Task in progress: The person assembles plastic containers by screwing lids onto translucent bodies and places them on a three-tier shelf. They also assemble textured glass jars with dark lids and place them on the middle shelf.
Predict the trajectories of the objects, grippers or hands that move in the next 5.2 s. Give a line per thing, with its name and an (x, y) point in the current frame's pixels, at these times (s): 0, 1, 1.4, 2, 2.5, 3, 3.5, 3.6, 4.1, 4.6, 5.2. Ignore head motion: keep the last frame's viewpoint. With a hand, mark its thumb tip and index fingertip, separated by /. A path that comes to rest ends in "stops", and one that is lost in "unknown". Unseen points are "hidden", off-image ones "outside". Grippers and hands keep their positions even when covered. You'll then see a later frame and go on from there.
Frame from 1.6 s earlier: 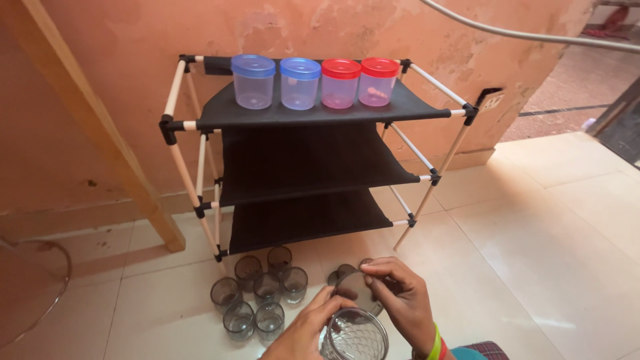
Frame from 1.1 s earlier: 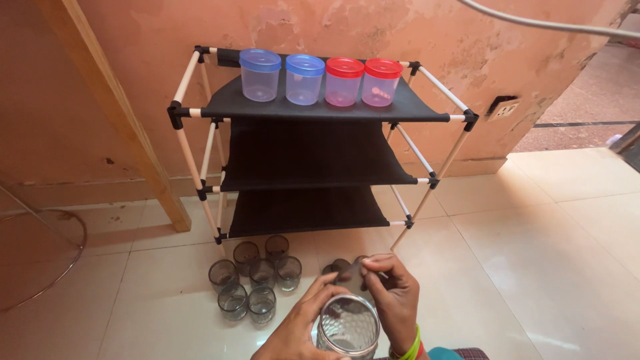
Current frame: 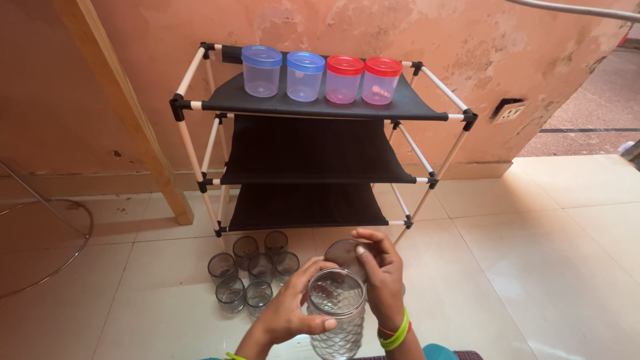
textured smoky glass jar: (336, 313) (314, 290) (310, 294) (313, 283) (307, 283) (311, 302) (307, 283) (308, 285) (313, 303) (300, 281) (290, 269)
dark round jar lid: (346, 257) (307, 242) (298, 260) (292, 248) (287, 247) (312, 257) (282, 242) (283, 247) (307, 259) (335, 253) (318, 266)
left hand: (331, 324)/(340, 272) (324, 316)/(311, 257) (320, 326)/(303, 260) (317, 321)/(304, 257) (306, 315)/(299, 264) (278, 307)/(318, 283) (283, 290)/(298, 258) (284, 286)/(302, 264) (280, 290)/(315, 275) (266, 265)/(302, 271) (273, 248)/(284, 252)
right hand: (361, 254)/(361, 240) (337, 265)/(336, 264) (331, 276)/(329, 267) (334, 263)/(331, 256) (330, 257)/(333, 258) (334, 257)/(313, 243) (337, 265)/(339, 261) (335, 270)/(330, 261) (353, 255)/(338, 236) (333, 272)/(333, 226) (311, 298)/(314, 242)

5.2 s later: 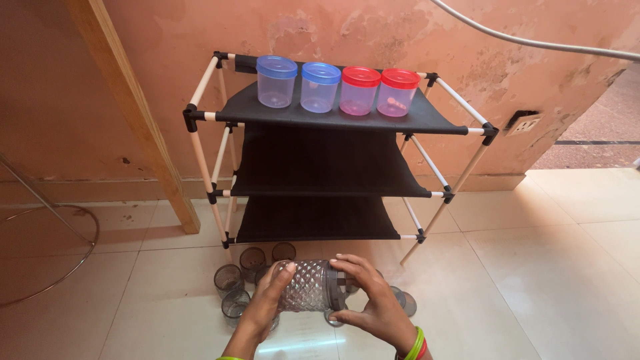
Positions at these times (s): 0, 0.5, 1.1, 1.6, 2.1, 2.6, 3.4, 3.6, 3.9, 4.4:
textured smoky glass jar: (305, 286) (305, 286) (306, 284) (302, 288) (307, 284) (303, 290) (318, 287) stops
dark round jar lid: (336, 286) (335, 286) (339, 284) (330, 294) (338, 288) (333, 296) (350, 282) (350, 287) stops
left hand: (289, 265)/(298, 268) (290, 264)/(295, 266) (301, 286)/(287, 253) (277, 258)/(295, 258) (295, 276)/(291, 251) (282, 266)/(293, 261) (301, 275)/(298, 260) (317, 292)/(304, 260) (294, 262)/(311, 266) (293, 266)/(310, 262)
right hand: (329, 320)/(331, 261) (328, 320)/(332, 263) (332, 308)/(333, 257) (321, 327)/(328, 277) (330, 313)/(336, 258) (320, 329)/(332, 269) (346, 282)/(344, 261) (353, 269)/(337, 267) (336, 310)/(345, 270) (343, 307)/(352, 263)

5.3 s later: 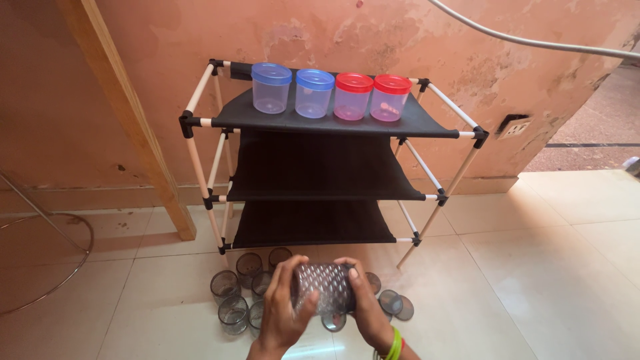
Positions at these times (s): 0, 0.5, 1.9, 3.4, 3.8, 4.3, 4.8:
dark round jar lid: (350, 286) (353, 284) (357, 294) (348, 302) (353, 286) (353, 295) (353, 287)
left hand: (315, 290)/(303, 259) (302, 273)/(303, 258) (325, 311)/(308, 263) (296, 270)/(312, 272) (308, 299)/(297, 261) (313, 313)/(300, 262) (302, 293)/(294, 261)
right hand: (355, 271)/(336, 266) (348, 292)/(349, 261) (359, 271)/(337, 269) (330, 322)/(346, 278) (351, 285)/(345, 266) (355, 276)/(335, 272) (354, 287)/(346, 269)

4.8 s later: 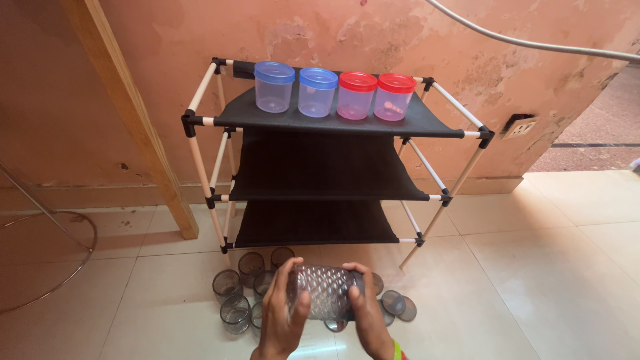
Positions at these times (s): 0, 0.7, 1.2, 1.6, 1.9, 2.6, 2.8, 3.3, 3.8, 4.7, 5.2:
textured smoky glass jar: (322, 292) (326, 296) (324, 292) (319, 293) (327, 295) (327, 295) (321, 294) (323, 294) (327, 292) (332, 290) (337, 291)
dark round jar lid: (356, 287) (357, 295) (358, 286) (350, 302) (358, 295) (359, 295) (354, 301) (358, 290) (362, 291) (367, 289) (372, 289)
left hand: (304, 293)/(297, 260) (315, 313)/(301, 263) (310, 291)/(298, 260) (291, 272)/(310, 265) (321, 308)/(305, 261) (314, 308)/(302, 260) (294, 278)/(306, 259) (303, 295)/(301, 257) (310, 301)/(302, 259) (317, 303)/(305, 261) (336, 320)/(317, 262)
right hand: (357, 287)/(348, 269) (356, 276)/(336, 271) (360, 288)/(351, 264) (330, 327)/(351, 278) (360, 275)/(338, 269) (363, 277)/(344, 270) (339, 320)/(353, 273) (349, 297)/(353, 267) (363, 288)/(353, 269) (379, 286)/(363, 258) (391, 277)/(366, 262)

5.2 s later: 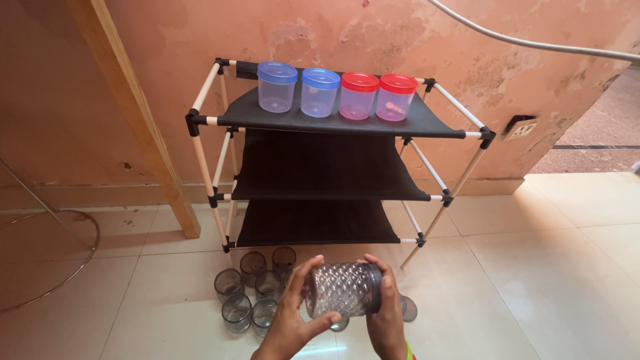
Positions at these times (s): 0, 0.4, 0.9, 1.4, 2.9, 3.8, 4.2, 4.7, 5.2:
textured smoky glass jar: (339, 290) (335, 291) (332, 290) (333, 291) (321, 291) (317, 290) (312, 266) (291, 181) (275, 154)
dark round jar lid: (373, 288) (372, 290) (368, 290) (368, 292) (354, 289) (348, 282) (327, 240) (294, 154) hidden
left hand: (338, 318)/(318, 261) (328, 303)/(315, 260) (331, 303)/(317, 258) (320, 297)/(313, 260) (308, 293)/(303, 261) (319, 320)/(300, 266) (314, 280)/(294, 247) (269, 184)/(263, 164) (262, 162)/(254, 142)
right hand: (392, 276)/(367, 261) (379, 293)/(371, 261) (375, 296)/(369, 262) (374, 299)/(370, 264) (362, 296)/(357, 262) (368, 273)/(350, 253) (317, 278)/(327, 247) (287, 186)/(300, 164) (270, 161)/(284, 138)

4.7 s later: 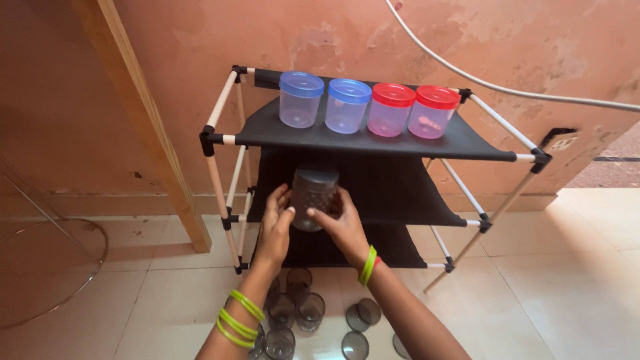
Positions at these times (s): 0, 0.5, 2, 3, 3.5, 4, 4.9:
textured smoky glass jar: (312, 201) (294, 169) stops
dark round jar lid: (317, 174) hidden (297, 151) stops
textured smoky glass jar: (279, 344) (279, 344) (279, 344) (279, 344) (279, 344) outside outside
dark round jar lid: (355, 346) (355, 346) (355, 346) (355, 346) (355, 346) outside (344, 354)
left hand: (290, 208)/(284, 185) (282, 181)/(273, 158) (292, 204)/(284, 183) outside/(309, 346) outside outside outside
right hand: (310, 212)/(323, 186) (291, 180)/(306, 155) (305, 209)/(325, 179) outside/(315, 349) outside/(339, 354) outside outside

